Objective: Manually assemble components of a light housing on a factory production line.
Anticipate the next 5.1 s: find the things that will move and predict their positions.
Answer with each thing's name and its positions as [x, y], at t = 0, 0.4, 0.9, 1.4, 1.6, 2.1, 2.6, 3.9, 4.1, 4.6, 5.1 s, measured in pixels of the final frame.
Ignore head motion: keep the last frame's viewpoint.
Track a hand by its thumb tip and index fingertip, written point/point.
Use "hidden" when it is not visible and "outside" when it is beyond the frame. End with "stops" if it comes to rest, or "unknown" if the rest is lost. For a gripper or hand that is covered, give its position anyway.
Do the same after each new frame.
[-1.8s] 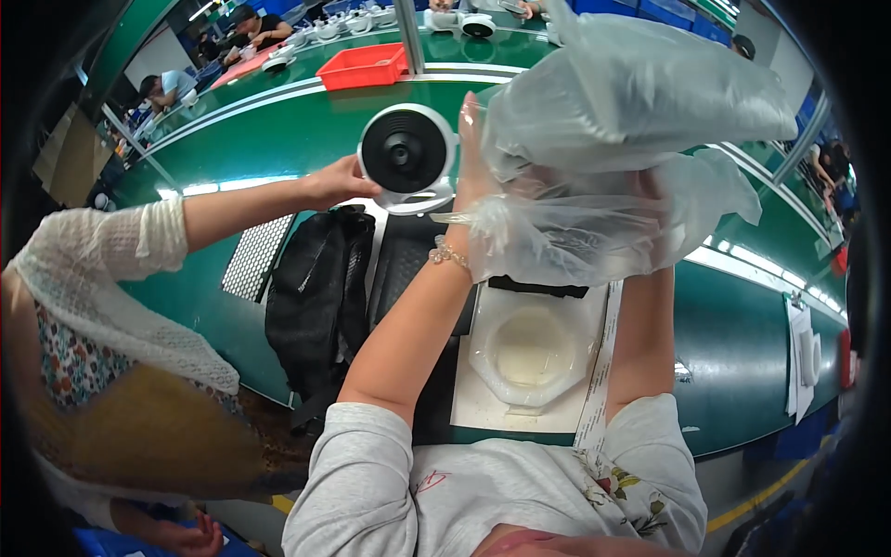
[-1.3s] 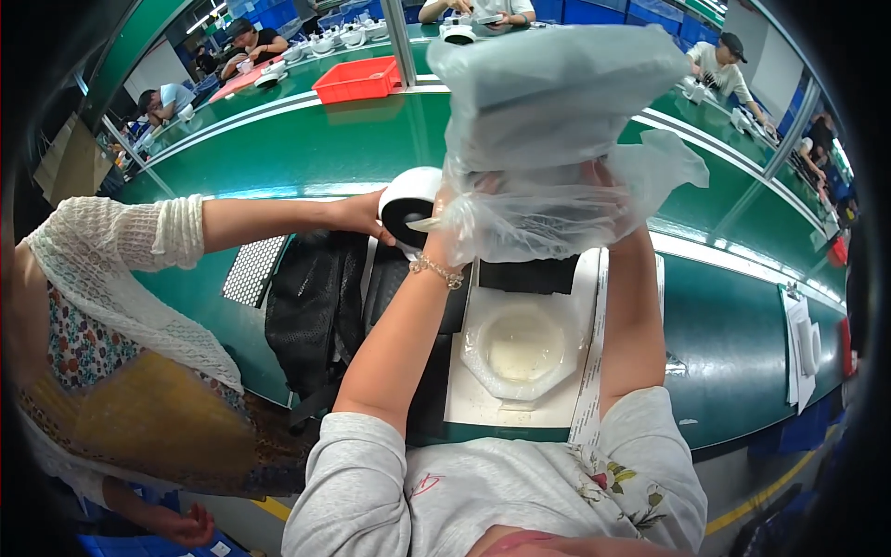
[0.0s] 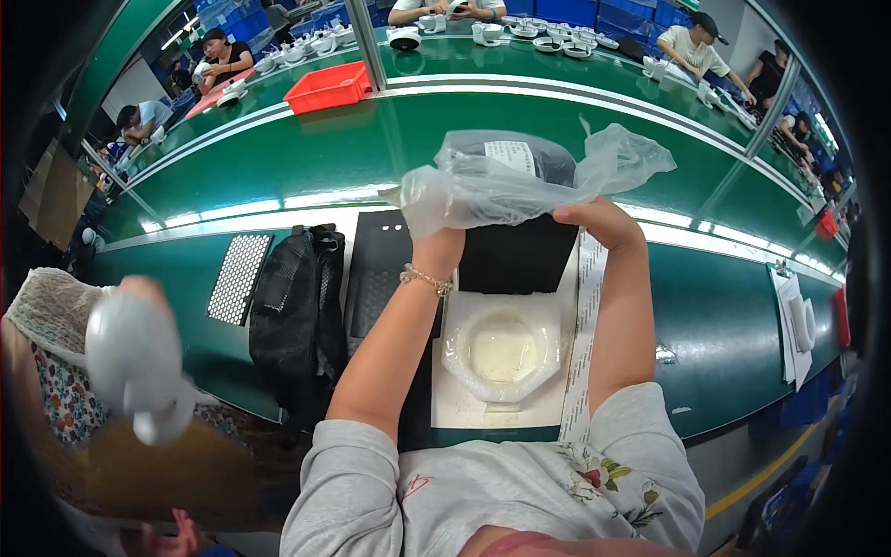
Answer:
clear plastic bag of black sheets: [512, 174] [522, 152] [257, 139] [196, 239] [207, 263] [216, 270] [218, 263] [201, 265] [202, 263] [204, 256] [217, 256]
stack of black backing sheets: [512, 256] [510, 252] [243, 286] [195, 320] [207, 350] [206, 352] [186, 347] stops
black sheet with white dots: [239, 277] [239, 277] [239, 277] [239, 277] [239, 277] [239, 277] hidden [251, 275] [259, 268] [232, 261] [331, 257]
left hand: [459, 191]/[456, 181] [470, 181]/[458, 160] [228, 164]/[237, 162] [163, 260]/[167, 250] [178, 292]/[182, 286] [196, 301]/[191, 291] [179, 258]/[160, 252] [225, 286]/[207, 265] [228, 283]/[209, 262] [228, 273]/[211, 256] [247, 235]/[230, 219]
right hand: [555, 215]/[552, 193] [586, 171]/[586, 147] [351, 159]/[340, 165] [198, 268]/[200, 270] [207, 294]/[220, 288] [195, 313]/[224, 321] [243, 235]/[255, 236] [264, 248]/[275, 235] [265, 243]/[279, 232] [241, 222]/[246, 216] [320, 210]/[327, 175]

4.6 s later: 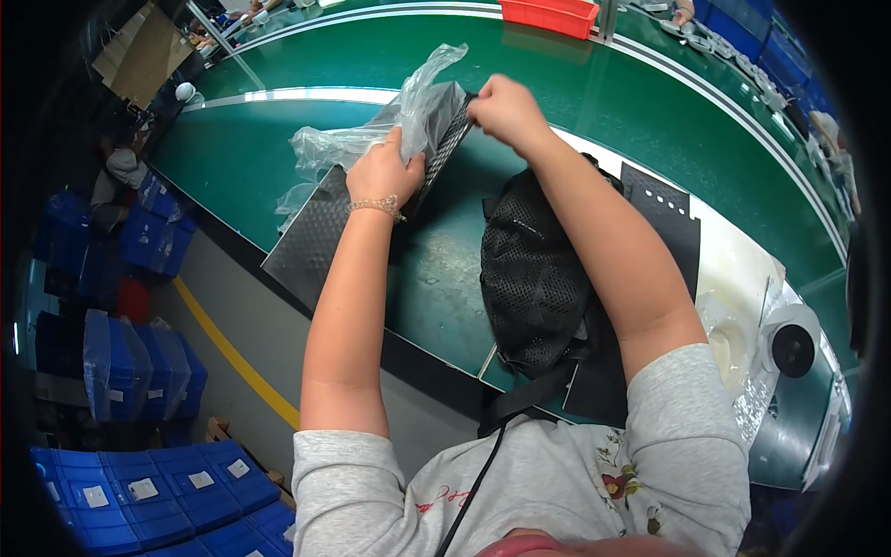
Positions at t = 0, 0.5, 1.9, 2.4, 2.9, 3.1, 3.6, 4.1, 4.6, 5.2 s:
black sheet with white dots: [447, 146] [750, 249] [741, 404] [710, 421] [681, 403] [683, 397] [739, 407] [706, 399] [692, 389] [697, 390]
white round light housing: [791, 343] hidden [787, 328] [757, 359] [742, 351] [744, 360] [763, 379] stops
left hand: [420, 159]/[395, 130] [449, 123]/[422, 97] [638, 389]/[642, 368] [628, 417]/[635, 397] [589, 411]/[593, 381] [578, 407]/[582, 369] [636, 389]/[634, 358] [635, 397]/[635, 368] [632, 399]/[632, 371] [648, 394]/[651, 371]
right hand: [474, 105]/[482, 101] [823, 246]/[831, 222] [750, 364]/[763, 349] [778, 344]/[773, 311] [769, 341]/[767, 310] [767, 352]/[772, 320] [709, 457]/[729, 430] [694, 442]/[704, 424] [694, 434]/[699, 419] [699, 441]/[706, 434]

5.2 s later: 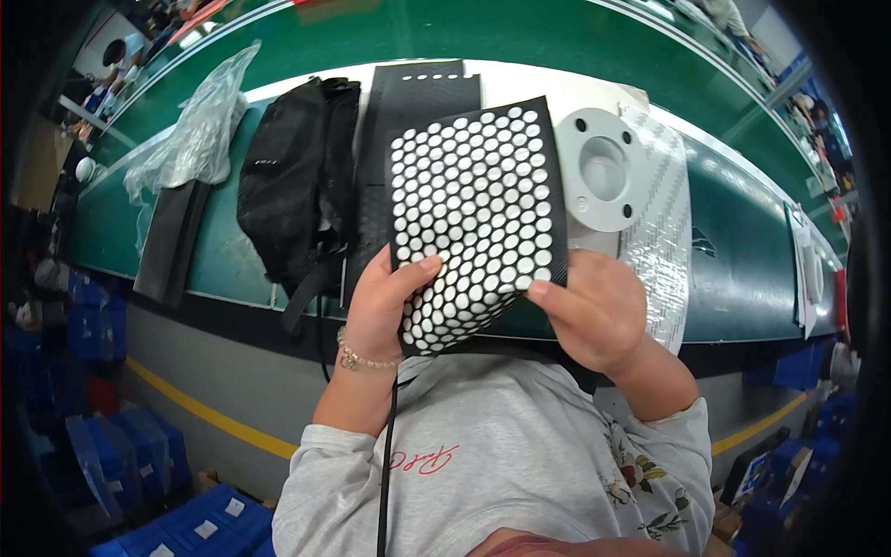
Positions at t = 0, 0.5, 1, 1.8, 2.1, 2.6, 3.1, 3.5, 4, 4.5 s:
black sheet with white dots: [471, 223] [437, 227] [439, 200] [432, 206] [432, 204] [435, 204] [436, 206] [435, 207] [473, 222] [472, 211]
white round light housing: [596, 170] [596, 170] [596, 170] [584, 175] [584, 172] [584, 172] [584, 178] [591, 177] [686, 64] [689, 52]
left hand: [433, 259]/[442, 236] [406, 270]/[404, 237] [413, 242]/[405, 218] [406, 242]/[400, 219] [405, 241]/[400, 218] [402, 240]/[399, 219] [403, 242]/[399, 223] [402, 248]/[400, 223] [433, 257]/[434, 238] [435, 246]/[439, 225]
right hand: [549, 299]/[537, 282] [573, 323]/[581, 309] [584, 221]/[581, 214] [571, 251]/[579, 217] [575, 245]/[583, 221] [576, 244]/[587, 222] [579, 243]/[585, 211] [634, 158]/[616, 160] [660, 83]/[660, 81] [615, 85]/[614, 82]

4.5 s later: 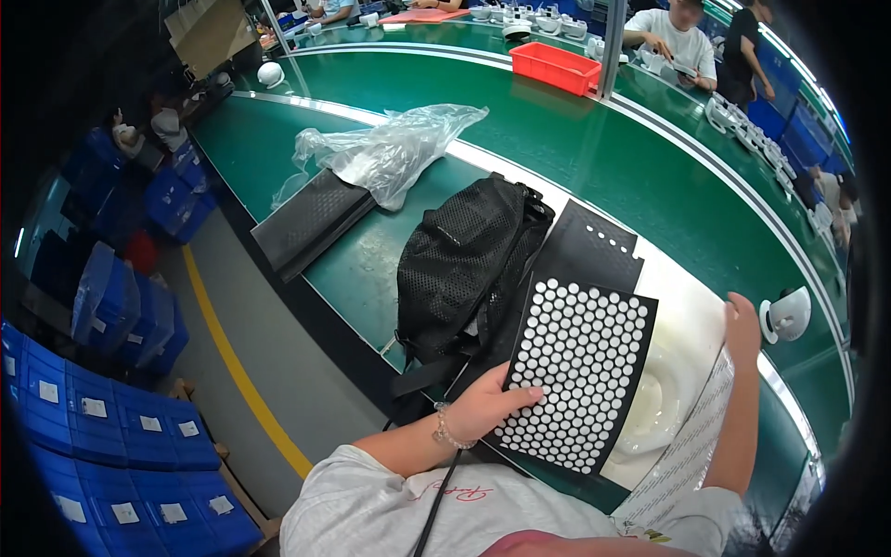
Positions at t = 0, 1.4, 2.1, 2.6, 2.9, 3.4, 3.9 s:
black sheet with white dots: [578, 373] [619, 371] [630, 349] [640, 338] stops
left hand: [540, 390]/[549, 372] [412, 182]/[412, 171] [408, 179]/[413, 152] [342, 150]/[340, 125] [351, 145]/[354, 138] [364, 106]/[337, 99] [360, 124]/[355, 119]
right hand: [732, 303]/[733, 298] [655, 369]/[650, 349] [667, 343]/[671, 317] [459, 146]/[460, 111] [427, 165]/[438, 148] [426, 176]/[433, 178] [425, 178]/[427, 177]

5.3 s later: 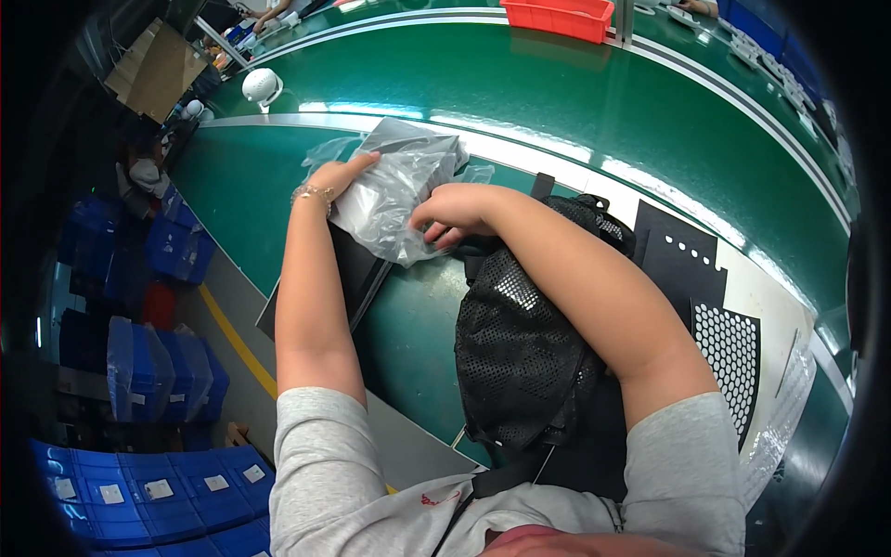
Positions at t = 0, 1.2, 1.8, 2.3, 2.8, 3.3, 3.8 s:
clear plastic bag of black sheets: [397, 188] [419, 174] [410, 175] [422, 180] [408, 174] [410, 174] [418, 178]
left hand: [377, 157]/[354, 181] [402, 144]/[396, 150] [364, 130]/[365, 145] [370, 139]/[380, 131] [348, 137]/[366, 146] [365, 113]/[375, 139] [368, 146]/[349, 142]
right hand: [407, 224]/[415, 231] [428, 167]/[460, 175] [417, 169]/[470, 152] [433, 179]/[485, 158] [417, 170]/[467, 144] [421, 171]/[470, 147] [440, 159]/[480, 118]

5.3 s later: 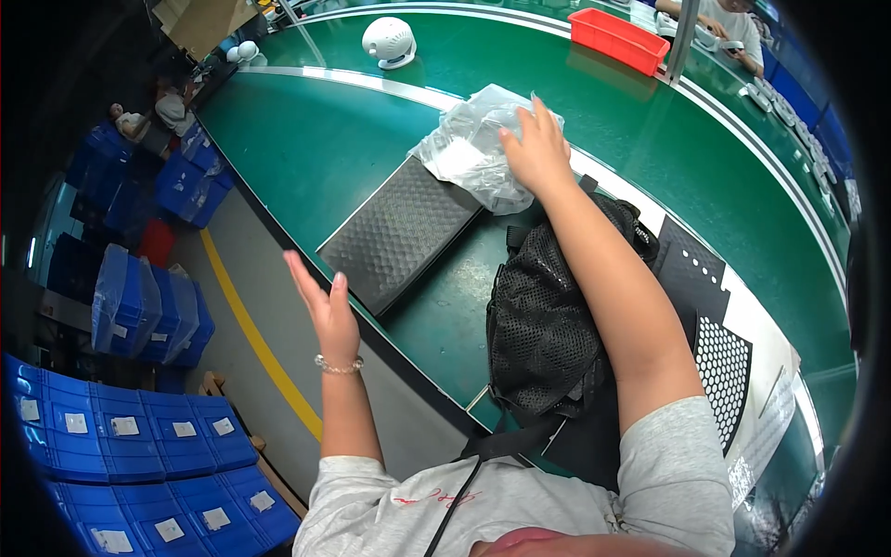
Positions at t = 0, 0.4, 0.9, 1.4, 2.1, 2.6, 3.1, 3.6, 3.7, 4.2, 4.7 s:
stack of black backing sheets: [400, 234] [400, 234] [400, 234] [400, 234] [400, 234] [400, 234] [395, 238] [407, 230] [405, 236] [409, 238] [440, 284]
left hand: [334, 275]/[292, 255] [444, 161]/[416, 133] [432, 177]/[413, 147] [417, 172]/[420, 134] [452, 197]/[420, 146] [433, 195]/[397, 148] [386, 271]/[376, 239] [396, 287]/[381, 244] [384, 271]/[367, 245] [413, 266]/[380, 239] [512, 315]/[504, 260]
right hand: [505, 132]/[527, 109] [492, 164]/[533, 138] [489, 177]/[537, 140] [474, 210]/[532, 147] [461, 204]/[485, 157] [460, 208]/[479, 151] [498, 268]/[495, 238] [728, 491]/[745, 462] [734, 509]/[751, 474] [738, 556]/[753, 528] [749, 522]/[767, 493]

